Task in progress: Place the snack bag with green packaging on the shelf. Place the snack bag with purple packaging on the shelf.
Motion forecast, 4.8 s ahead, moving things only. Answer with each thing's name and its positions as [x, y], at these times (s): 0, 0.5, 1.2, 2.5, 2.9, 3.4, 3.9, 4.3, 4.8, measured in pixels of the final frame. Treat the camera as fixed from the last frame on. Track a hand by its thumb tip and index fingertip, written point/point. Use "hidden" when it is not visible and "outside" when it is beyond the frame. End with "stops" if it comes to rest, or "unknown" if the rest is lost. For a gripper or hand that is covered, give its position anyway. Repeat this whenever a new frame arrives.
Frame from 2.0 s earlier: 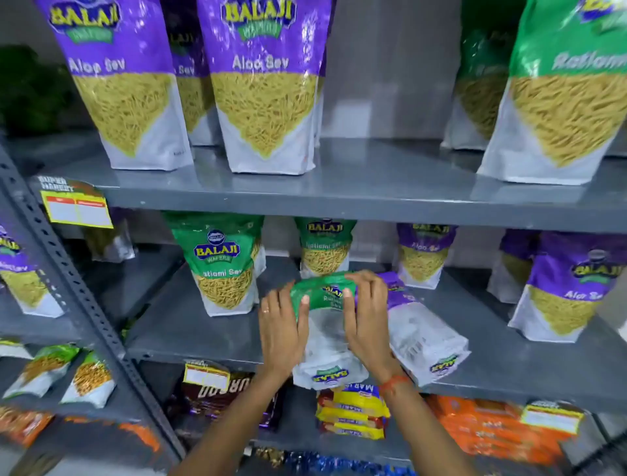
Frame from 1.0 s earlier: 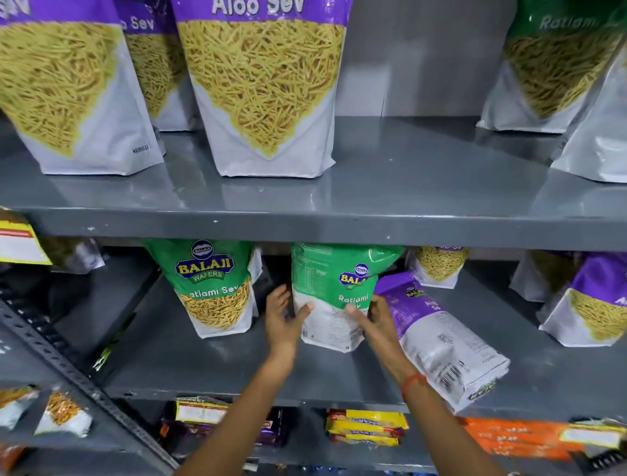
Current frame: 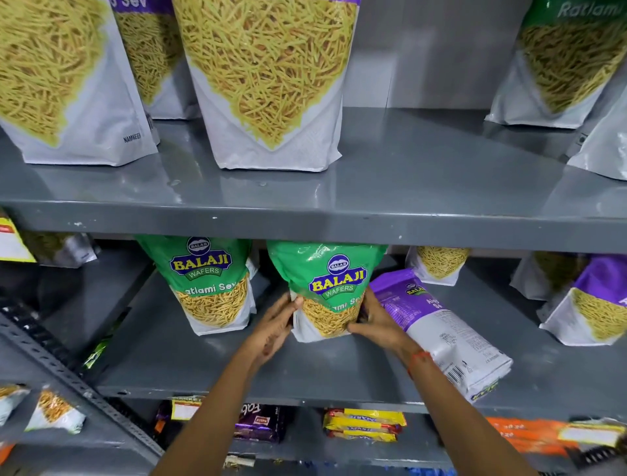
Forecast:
purple Balaji Aloo Sev bag: [443, 334] [443, 334] [427, 335] [459, 283] [452, 287] [469, 286] [492, 284] stops
purple Balaji Aloo Sev bag: [595, 304] [595, 304] [595, 304] [595, 304] [595, 304] [595, 304] [595, 304] [624, 302] outside
left hand: [305, 306]/[307, 294] [282, 290]/[284, 291] [430, 338]/[427, 356] [519, 334]/[460, 305] [444, 318]/[440, 294] [450, 309]/[421, 268] [612, 343]/[549, 296] [621, 370]/[581, 337] outside/[608, 365]
right hand: [343, 329]/[352, 283] [335, 330]/[353, 297] [462, 326]/[463, 341] [476, 332]/[483, 316] [480, 324]/[489, 291] [516, 323]/[522, 300] outside outside outside

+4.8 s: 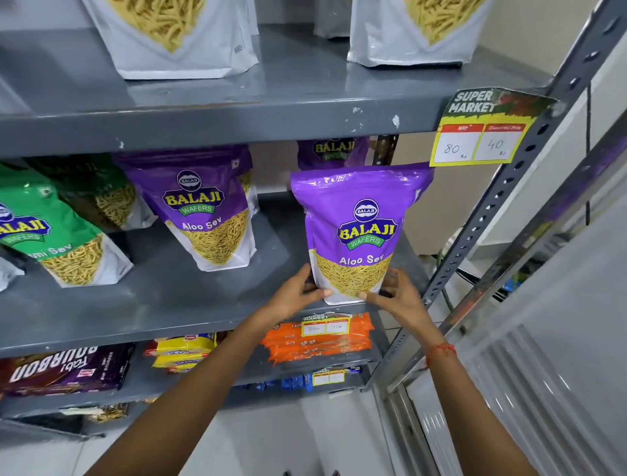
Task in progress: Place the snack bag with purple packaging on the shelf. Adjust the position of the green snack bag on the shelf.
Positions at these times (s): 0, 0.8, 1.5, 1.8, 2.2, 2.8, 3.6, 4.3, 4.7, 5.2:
green Balaji Ratlami Sev bag: [47, 234] [47, 234] [47, 234] [47, 234] [47, 234] [47, 234] [50, 230] [53, 238] [41, 272] outside
purple Balaji Aloo Sev bag: [199, 208] [214, 216] [218, 249] [215, 252] [212, 251] [239, 253] stops
left hand: [333, 295]/[325, 268] [204, 264]/[194, 239] [202, 311]/[190, 285] [184, 295]/[175, 273] [145, 263]/[160, 259] [25, 266]/[7, 233] [2, 246]/[8, 243] [33, 280]/[42, 255] [21, 321]/[30, 290] outside
right hand: [358, 294]/[375, 269] [216, 234]/[231, 224] [219, 278]/[224, 271] [235, 260]/[232, 261] [248, 245]/[244, 244] [52, 250]/[42, 227] [94, 230]/[94, 233] [76, 245]/[89, 240] [70, 286]/[70, 275] outside/[11, 265]

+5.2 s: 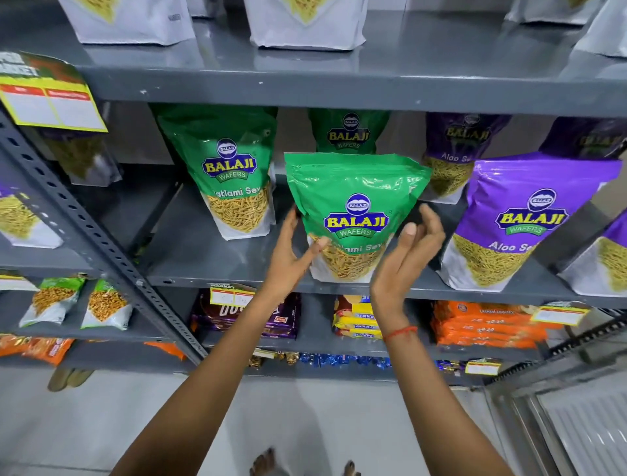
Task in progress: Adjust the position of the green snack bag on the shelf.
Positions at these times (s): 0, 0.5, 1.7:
green Balaji Ratlami Sev bag: [230, 174] [230, 174] [216, 210]
left hand: [327, 236]/[300, 206] [209, 191]/[176, 179] [192, 241]/[202, 242]
right hand: [414, 227]/[420, 210] [254, 173]/[260, 163] [246, 242]/[248, 237]

